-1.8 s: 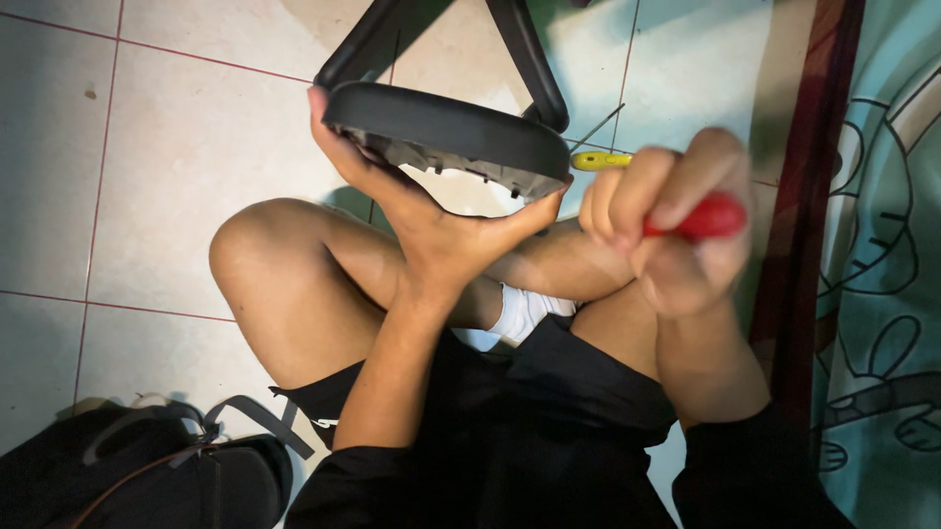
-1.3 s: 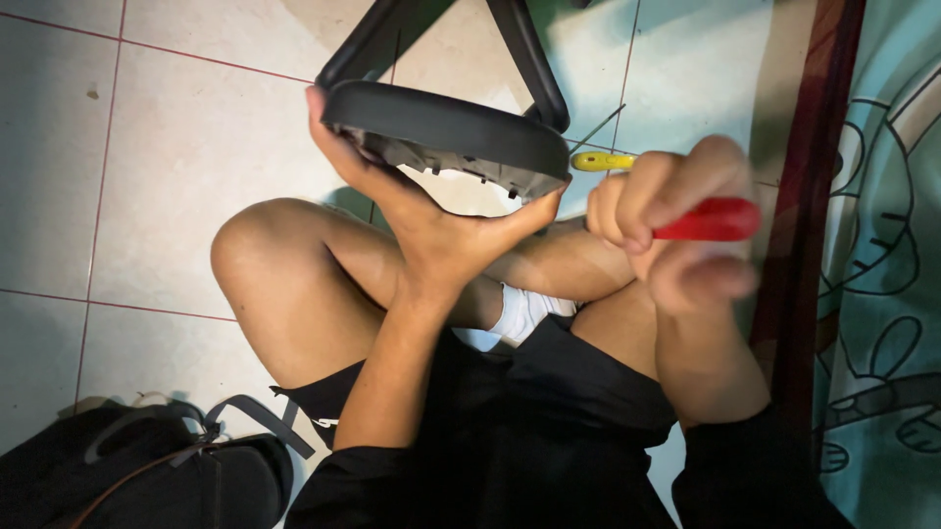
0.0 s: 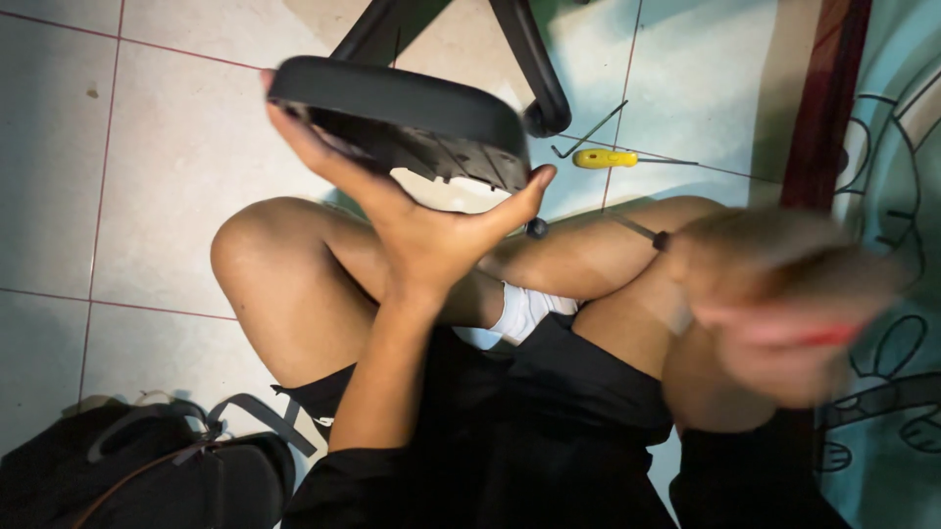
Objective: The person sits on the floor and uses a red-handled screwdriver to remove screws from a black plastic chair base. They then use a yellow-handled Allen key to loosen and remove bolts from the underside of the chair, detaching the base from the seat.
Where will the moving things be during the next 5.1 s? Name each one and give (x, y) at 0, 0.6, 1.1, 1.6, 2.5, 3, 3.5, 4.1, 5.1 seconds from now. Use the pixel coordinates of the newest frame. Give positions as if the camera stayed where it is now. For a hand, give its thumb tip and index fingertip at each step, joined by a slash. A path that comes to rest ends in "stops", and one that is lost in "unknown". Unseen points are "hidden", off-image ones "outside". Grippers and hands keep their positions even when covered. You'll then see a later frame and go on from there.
black plastic chair cover panel: (400, 123) (413, 89) (495, 176) (511, 172) (762, 268) outside outside outside hidden
red-handled screwdriver: (801, 326) (617, 270) (695, 239) (722, 225) (858, 394) outside outside outside (339, 241)
black office chair: (441, 18) (441, 18) (441, 18) (441, 18) (441, 18) (441, 18) (441, 18) (441, 18) outside
left hand: (543, 176)/(282, 129) (546, 150)/(281, 60) (386, 148)/outside (417, 262)/(403, 234) (602, 305)/(609, 257) outside outside outside (156, 140)/(81, 28)
right hand: (702, 332)/(678, 282) (547, 259)/(554, 240) (636, 242)/(641, 225) (696, 202)/(689, 183) (902, 375)/(892, 348) outside outside outside outside

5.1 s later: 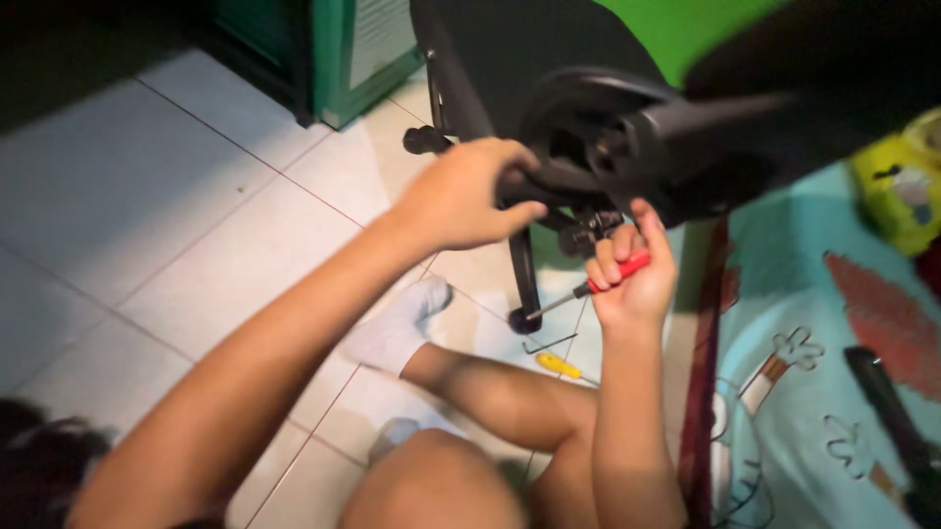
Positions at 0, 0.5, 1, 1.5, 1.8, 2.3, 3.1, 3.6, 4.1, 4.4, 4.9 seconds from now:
red-handled screwdriver: (600, 281) (675, 278) (617, 323) (580, 329) (560, 349) (570, 352) (568, 369) stops
L-shaped metal Allen key: (550, 344) (550, 344) (550, 344) (550, 344) (550, 344) (524, 304) (606, 262) (603, 248) (598, 241) (599, 245) (599, 249)
black office chair: (632, 118) (593, 125) (458, 125) (458, 125) (458, 125) (458, 125) (458, 125) (460, 102) (479, 114) (499, 121) (512, 113)
left hand: (536, 213)/(527, 171) (573, 318)/(574, 275) (548, 324)/(556, 316) (551, 286)/(544, 279) (523, 300)/(520, 300) (516, 310)/(511, 309) (609, 253)/(602, 244) (570, 218)/(542, 197) (566, 220)/(554, 204) (562, 219)/(555, 203) (542, 205)/(541, 206)
right hand: (652, 218)/(635, 207) (678, 278)/(667, 276) (593, 295)/(586, 291) (563, 313)/(562, 317) (545, 339)/(546, 340) (547, 341)/(551, 336) (614, 256)/(596, 270) (622, 253)/(617, 284) (609, 245)/(602, 276) (609, 249)/(598, 279) (613, 261)/(602, 291)

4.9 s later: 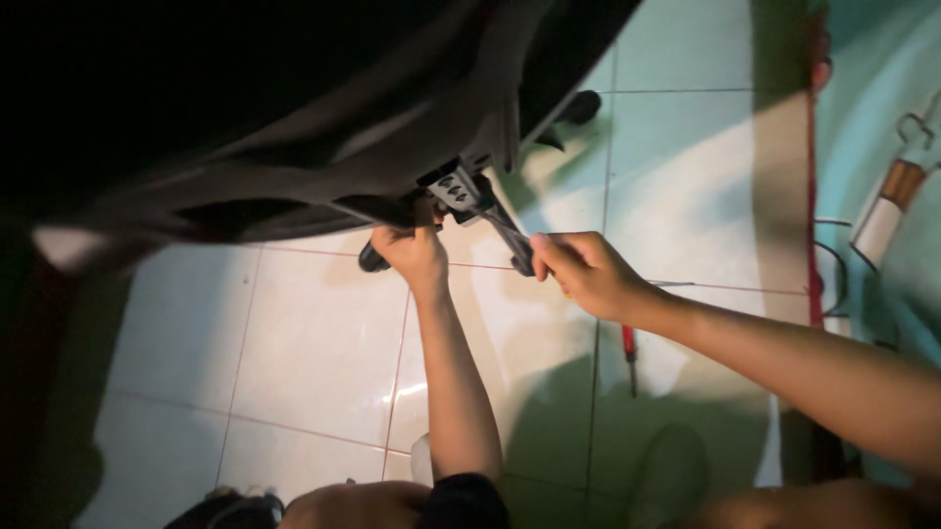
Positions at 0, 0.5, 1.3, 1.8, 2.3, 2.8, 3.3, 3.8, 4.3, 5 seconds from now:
L-shaped metal Allen key: (512, 229) (338, 262) hidden outside outside outside (100, 520) (173, 521) (184, 521) (193, 518)
black office chair: (309, 118) (302, 95) (198, 99) (85, 78) outside outside hidden hidden hidden hidden
left hand: (424, 197)/(424, 201) (404, 206)/(398, 201) (420, 213)/(390, 192) (429, 212)/(395, 189) (410, 226)/(369, 192) (402, 227)/(376, 202) (385, 269)/(419, 258) (394, 258)/(425, 256) (389, 264)/(423, 258) (391, 264)/(424, 269)
right hand: (537, 239)/(545, 280) (486, 267)/(475, 302) (427, 322)/(416, 342) (436, 339)/(419, 341) (420, 331)/(400, 335) (429, 321)/(407, 336) (425, 323)/(408, 334) (448, 360)/(447, 432) (479, 362)/(477, 418) (480, 362)/(493, 424)

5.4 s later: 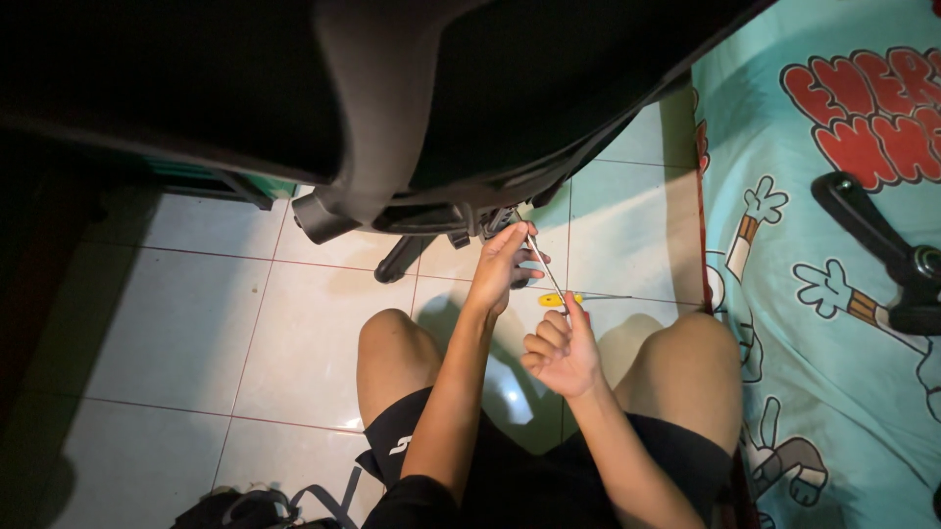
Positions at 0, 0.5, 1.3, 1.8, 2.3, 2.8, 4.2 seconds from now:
L-shaped metal Allen key: (544, 264) (539, 270) (526, 311) (512, 253) (481, 263) (505, 247) (514, 223)
black office chair: (397, 103) (397, 103) (397, 103) (389, 84) (390, 87) (400, 89) (404, 85)
left hand: (521, 227)/(535, 234) (529, 243)/(542, 248) (502, 349)/(499, 325) (508, 238)/(453, 206) (498, 227)/(470, 200) (504, 237)/(469, 204) (510, 248)/(468, 210)
right hand: (568, 294)/(571, 338) (563, 314)/(552, 312) (564, 251)/(550, 272) (530, 234)/(508, 247) (525, 227)/(503, 236) (532, 221)/(509, 232) (529, 217)/(511, 227)

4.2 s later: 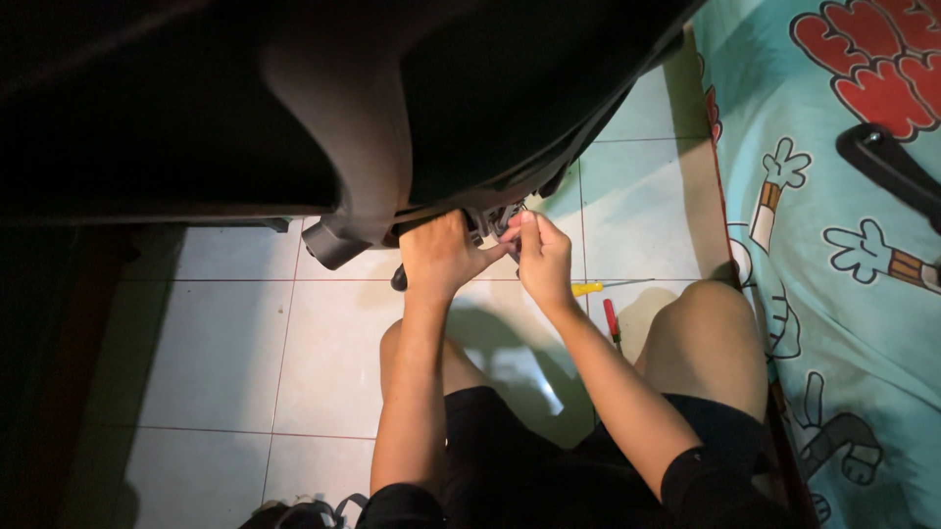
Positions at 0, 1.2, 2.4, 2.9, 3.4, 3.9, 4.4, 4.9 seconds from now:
L-shaped metal Allen key: (515, 223) (512, 222) hidden hidden hidden hidden (515, 237) (550, 228)
black office chair: (368, 110) (348, 100) (346, 89) (338, 90) (362, 83) (377, 82) (409, 78) (457, 76)
left hand: (511, 249)/(464, 215) (533, 236)/(460, 239) (524, 233)/(464, 222) (526, 235)/(466, 218) (538, 227)/(474, 229) (534, 220)/(476, 202) (513, 229)/(487, 212) (532, 231)/(519, 219)
right hand: (528, 216)/(512, 227) (519, 219)/(472, 216) (476, 245)/(472, 226) (488, 237)/(475, 221) (479, 252)/(464, 241) (498, 252)/(480, 254) (529, 239)/(503, 269) (546, 244)/(510, 254)

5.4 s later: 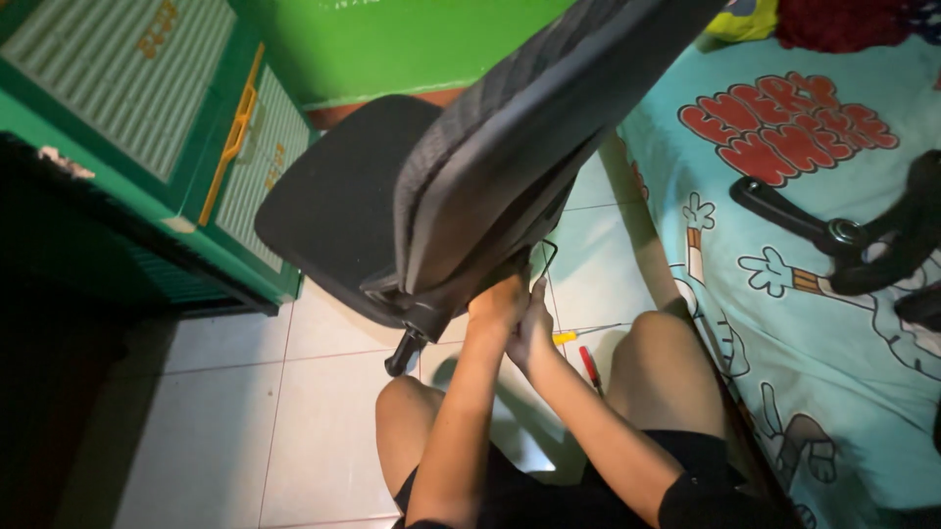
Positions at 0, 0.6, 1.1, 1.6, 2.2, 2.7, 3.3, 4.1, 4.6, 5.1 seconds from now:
L-shaped metal Allen key: (544, 267) (534, 264) (523, 274) (515, 294) (523, 302) (523, 299) (522, 302) (535, 291) (503, 311) (496, 319)
black office chair: (470, 191) (460, 181) (388, 185) (367, 186) (374, 181) (370, 182) (379, 189) (390, 184) (387, 186) (394, 197)
left hand: (531, 267)/(522, 252) (541, 269)/(510, 263) (528, 264)/(506, 274) (523, 281)/(499, 282) (520, 290)/(497, 285) (519, 293)/(497, 288) (505, 298)/(480, 291) (500, 297)/(477, 291) (477, 305)/(454, 293) (465, 310)/(424, 276)
right hand: (543, 283)/(510, 282) (520, 275)/(504, 273) (506, 278)/(506, 279) (501, 293)/(495, 294) (525, 287)/(515, 288) (514, 293)/(516, 292) (500, 314)/(522, 275) (530, 306)/(530, 297) (512, 319)/(505, 329) (503, 324)/(505, 327)

